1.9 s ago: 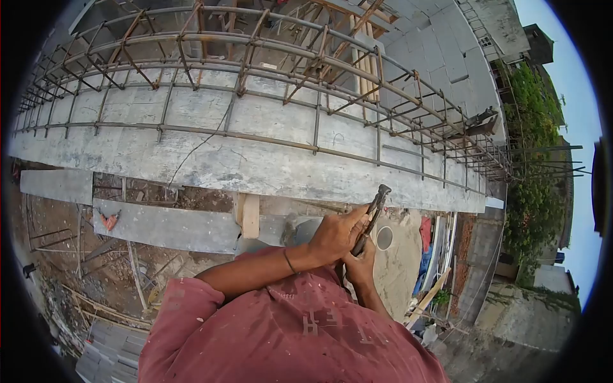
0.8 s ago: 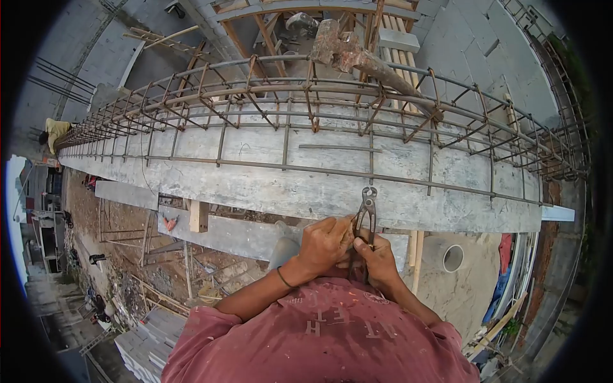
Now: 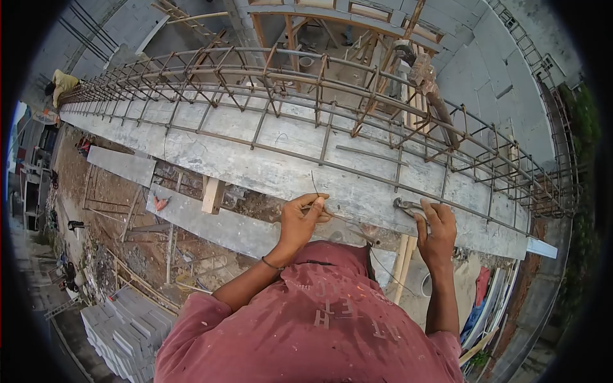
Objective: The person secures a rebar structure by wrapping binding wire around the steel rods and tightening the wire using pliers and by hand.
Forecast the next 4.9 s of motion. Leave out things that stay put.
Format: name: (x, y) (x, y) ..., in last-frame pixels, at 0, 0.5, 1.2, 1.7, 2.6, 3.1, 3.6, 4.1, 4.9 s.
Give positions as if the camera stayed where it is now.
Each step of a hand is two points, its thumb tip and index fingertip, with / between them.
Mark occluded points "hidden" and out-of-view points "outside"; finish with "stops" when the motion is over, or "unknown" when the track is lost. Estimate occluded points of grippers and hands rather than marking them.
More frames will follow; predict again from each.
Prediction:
thin binding wire: (337, 216) (330, 202) (336, 195) (332, 174) (320, 171) (319, 163) (318, 154) (324, 158) (318, 158)
left hand: (323, 199)/(328, 197) (326, 189)/(331, 179) (322, 186)/(319, 176) (291, 190)/(296, 188) (283, 191)/(289, 194) (293, 185)/(297, 189) (286, 145)/(283, 133) (314, 149)/(310, 145) (315, 146)/(307, 138)
right hand: (411, 218)/(418, 201) (344, 219)/(339, 213) (357, 209)/(353, 203) (356, 169)/(356, 168) (336, 173)/(340, 173) (348, 158)/(350, 158) (345, 155)/(345, 155) (348, 165)/(338, 160) (330, 159)/(333, 157)

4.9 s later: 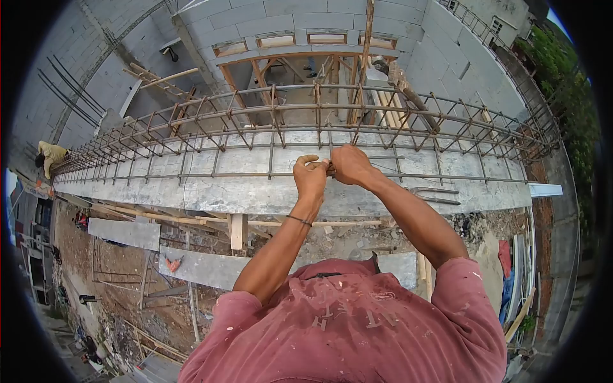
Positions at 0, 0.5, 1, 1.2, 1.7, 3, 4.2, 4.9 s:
thin binding wire: (330, 170) (344, 182) (343, 178) (344, 178) hidden (337, 174) (342, 164) (341, 166)
left hand: (325, 161)/(316, 157) (346, 189)/(341, 187) (337, 184)/(336, 175) (324, 168)/(320, 160) (336, 172)/(337, 162) (338, 173)/(338, 171) (335, 174)/(335, 171) (324, 166)/(331, 163)
right hand: (340, 169)/(342, 167) (348, 178)/(346, 172) (354, 174)/(349, 173) (359, 173)/(348, 169) (329, 161)/(324, 155) (335, 188)/(334, 186) (330, 188)/(331, 183) (326, 183)/(327, 182)

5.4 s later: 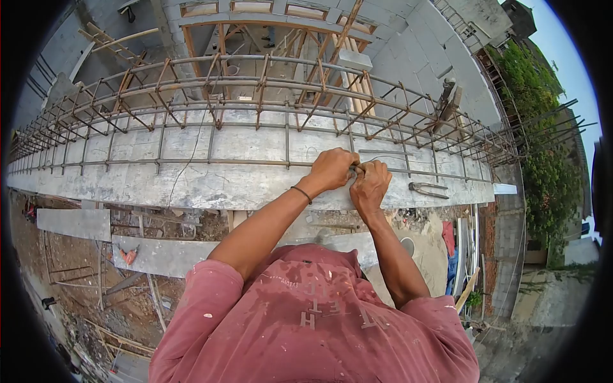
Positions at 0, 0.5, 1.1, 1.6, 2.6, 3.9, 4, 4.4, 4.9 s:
steel pincer pliers: (428, 190) (428, 190) (428, 190) (428, 190) (425, 192) (362, 72) (374, 81) (372, 83) (358, 75)
right hand: (360, 171)/(360, 169) (364, 169)/(364, 168) (364, 167)/(364, 166) (378, 172)/(378, 166) (447, 204)/(444, 184) (369, 71)/(386, 75) stops

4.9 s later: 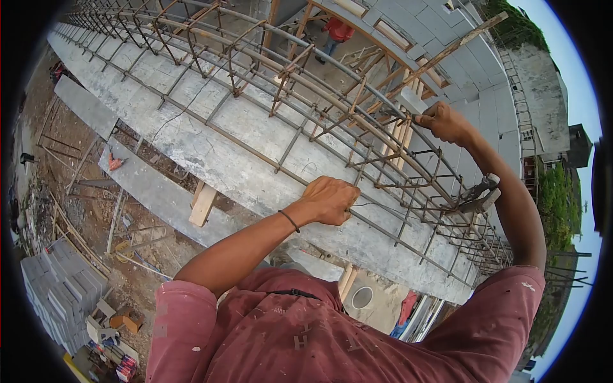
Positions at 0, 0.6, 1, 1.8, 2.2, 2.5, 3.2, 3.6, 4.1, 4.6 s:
steel pincer pliers: (402, 117) (401, 118) (402, 121) (401, 125) (406, 126) (402, 119) (433, 96) (450, 283) (364, 253) (359, 240)
right hand: (417, 121)/(434, 133) (416, 120)/(438, 132) (417, 124)/(438, 134) (415, 126)/(429, 137) (422, 129)/(439, 141) (423, 128)/(433, 140) (455, 118)/(458, 132) (449, 286)/(452, 267) (383, 280)/(386, 268) (371, 250)/(377, 241)

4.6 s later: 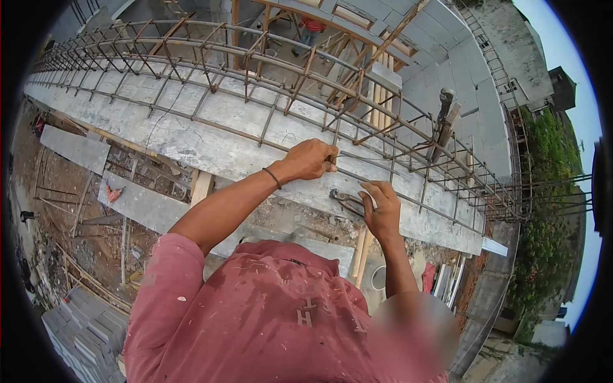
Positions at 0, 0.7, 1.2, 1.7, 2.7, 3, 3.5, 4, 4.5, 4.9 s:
steel pincer pliers: (353, 203) (353, 203) (353, 203) (353, 203) (353, 203) (353, 203) (353, 203) (356, 210) (353, 222) (355, 220)
thin binding wire: (345, 157) (343, 156) (343, 158) (338, 160) hidden hidden (368, 188) (367, 186) (339, 135) (327, 124)
left hand: (333, 171)/(330, 164) (322, 167)/(326, 165) (324, 169)/(327, 163) (327, 170)/(326, 163) (353, 195)/(344, 179) (351, 195)/(341, 173) (314, 209)/(319, 197) (341, 178)/(342, 172) (347, 163)/(342, 161) (346, 154)/(339, 155)
right hand: (361, 196)/(363, 185) (337, 169)/(337, 163) (334, 170)/(337, 164) (337, 167)/(337, 167) (327, 168)/(329, 164) (339, 159)/(338, 156) (371, 233)/(382, 212) (371, 231)/(379, 218) (367, 249)/(379, 240) (373, 239)/(356, 239)

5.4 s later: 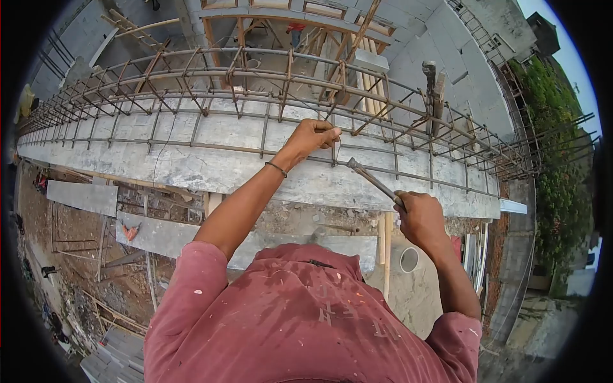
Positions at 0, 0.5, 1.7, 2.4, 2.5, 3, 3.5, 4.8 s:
steel pincer pliers: (377, 184) (370, 125) (386, 157) (388, 156) (389, 154) (391, 155) (397, 154) (395, 163)
thin binding wire: (337, 147) (319, 161) (342, 163) (346, 162) (343, 162) (340, 162) (344, 162) (396, 205)
left hand: (338, 131)/(338, 134) (294, 159)/(301, 152) (285, 179)/(288, 168) (301, 185)/(305, 174) (325, 189)/(331, 180) (349, 144)/(366, 147) (346, 143)/(359, 148) (346, 142)/(352, 154)
right hand: (400, 207)/(399, 201) (368, 125)/(344, 100) (387, 156)/(392, 155) (385, 163)/(396, 157) (380, 165)/(394, 160) (385, 161)/(385, 154) (382, 179)/(388, 178) (369, 177)/(371, 180)

